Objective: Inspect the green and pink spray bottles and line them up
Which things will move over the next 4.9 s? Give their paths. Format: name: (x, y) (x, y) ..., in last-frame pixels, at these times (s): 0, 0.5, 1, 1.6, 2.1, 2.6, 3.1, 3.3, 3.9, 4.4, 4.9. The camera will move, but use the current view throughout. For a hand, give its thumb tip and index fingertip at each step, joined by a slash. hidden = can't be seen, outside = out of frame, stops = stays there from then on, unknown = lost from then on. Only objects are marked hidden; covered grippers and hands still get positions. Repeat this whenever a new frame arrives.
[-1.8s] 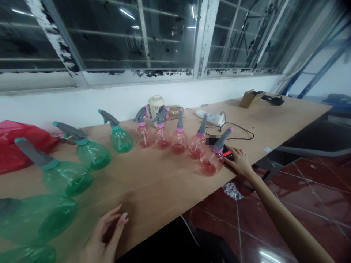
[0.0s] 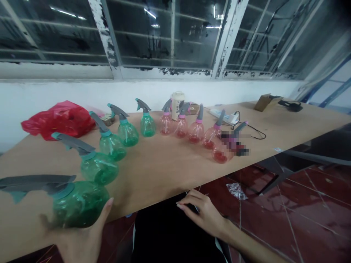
green spray bottle: (78, 202) (80, 205) (161, 173) (176, 170) (177, 168) (177, 169) (187, 180) (191, 180) (187, 186) (183, 193) (177, 196)
right hand: (182, 206)/(178, 207) (168, 201)/(165, 203) (164, 183)/(172, 152) (168, 164)/(167, 161) (170, 163)/(171, 161) (177, 153)/(176, 154) (184, 154)/(180, 152) (187, 152)/(181, 149) (183, 155)/(175, 151) (175, 166)/(171, 162) (175, 160)/(173, 164)

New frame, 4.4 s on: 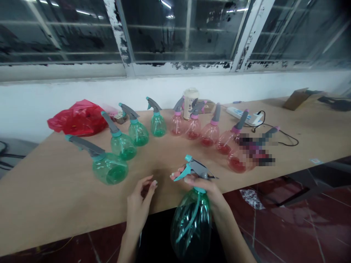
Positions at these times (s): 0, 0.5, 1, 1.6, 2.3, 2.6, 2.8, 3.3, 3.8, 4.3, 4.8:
green spray bottle: (194, 213) (186, 215) (183, 215) (185, 209) (183, 203) (184, 206) (184, 202) (185, 197) (186, 199) (188, 191) (187, 196)
right hand: (186, 178)/(181, 173) (186, 171)/(183, 174) (185, 175)/(179, 166) (187, 164)/(184, 173) (190, 160)/(184, 159) (188, 162)/(185, 170) (191, 162)/(186, 159) (195, 159)/(189, 153) (197, 158)/(193, 164) (197, 157)/(194, 152) (198, 156)/(194, 163)

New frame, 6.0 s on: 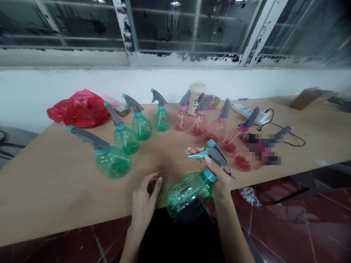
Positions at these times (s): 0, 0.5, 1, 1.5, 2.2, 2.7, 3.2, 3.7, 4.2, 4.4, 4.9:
green spray bottle: (195, 190) (176, 198) (98, 210) (96, 206) (94, 201) (91, 194) stops
green spray bottle: (111, 159) (111, 159) (111, 159) (113, 161) (160, 169) (180, 174) (197, 177) (201, 188) (200, 193) (199, 192) (197, 194)
left hand: (160, 181)/(159, 175) (184, 228)/(165, 181) (120, 218)/(83, 202) unknown
right hand: (205, 157)/(196, 151) (171, 172)/(167, 162) (127, 228)/(113, 162) (95, 163)/(108, 144) (146, 169)/(158, 161) (176, 167)/(180, 162) (212, 149)/(204, 146) (209, 149)/(203, 146) (215, 148)/(206, 144) (214, 148)/(205, 143) (206, 150)/(203, 154)

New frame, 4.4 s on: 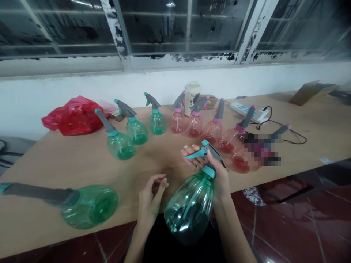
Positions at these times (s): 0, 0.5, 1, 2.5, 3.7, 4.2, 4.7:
green spray bottle: (193, 199) (192, 201) (190, 196) (188, 194) (194, 180) (191, 186) (165, 181)
left hand: (165, 182)/(163, 178) (166, 182)/(165, 181) (166, 183)/(166, 181) (166, 183)/(166, 181) (163, 181)/(166, 181) (170, 202)/(167, 176) (175, 194)/(152, 173)
right hand: (207, 153)/(197, 148) (199, 154)/(196, 159) (202, 153)/(194, 152) (202, 153)/(194, 154) (205, 146)/(200, 146) (188, 152)/(181, 152) (151, 183)/(153, 162)

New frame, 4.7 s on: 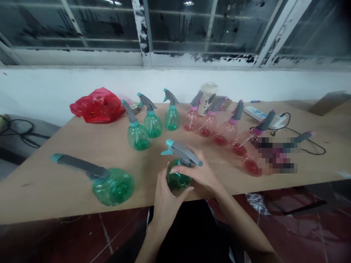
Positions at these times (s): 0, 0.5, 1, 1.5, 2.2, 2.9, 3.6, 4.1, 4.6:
green spray bottle: (109, 183) (109, 183) (108, 192) (107, 193) (106, 184) stops
green spray bottle: (180, 172) (170, 165) (141, 157) (129, 156) stops
green spray bottle: (138, 134) (138, 134) (138, 134) (138, 134) (137, 135) (166, 143) (204, 175) (207, 182) (214, 186)
left hand: (188, 186)/(167, 164) (140, 214)/(138, 211) (134, 197)/(89, 186) (129, 197)/(86, 189) (118, 216)/(67, 210) (144, 216)/(138, 207) (205, 205)/(191, 166) (209, 216)/(194, 171) (191, 199)/(182, 168)
right hand: (172, 170)/(174, 152) (170, 178)/(174, 159) (134, 170)/(142, 147) (128, 163)/(138, 143) (123, 128)/(135, 122) (163, 134)/(165, 130) (214, 149)/(208, 144) (214, 152)/(213, 147) (223, 153)/(220, 143)

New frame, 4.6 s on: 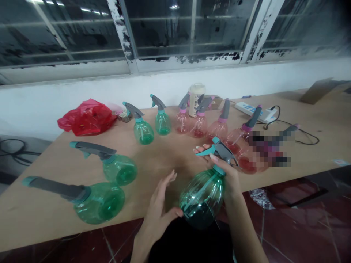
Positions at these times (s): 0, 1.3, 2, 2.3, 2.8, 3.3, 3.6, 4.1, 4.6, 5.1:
green spray bottle: (206, 191) (201, 193) (205, 195) (199, 190) (197, 191) (195, 187) (195, 186) (194, 191) (194, 187) (194, 198)
left hand: (182, 207)/(173, 175) (168, 184)/(168, 177) (168, 184)/(167, 177) (168, 184)/(167, 177) (168, 184)/(167, 177) (167, 184)/(167, 177) (167, 184)/(167, 177) (168, 184)/(167, 177) (169, 186)/(167, 177) (168, 183)/(166, 176)
right hand: (211, 156)/(208, 146) (233, 153)/(210, 149) (232, 152)/(220, 153) (227, 152)/(212, 145) (223, 150)/(213, 153) (226, 148)/(204, 146) (224, 147)/(205, 143) (219, 150)/(210, 154) (221, 147)/(205, 146) (214, 151)/(205, 158)

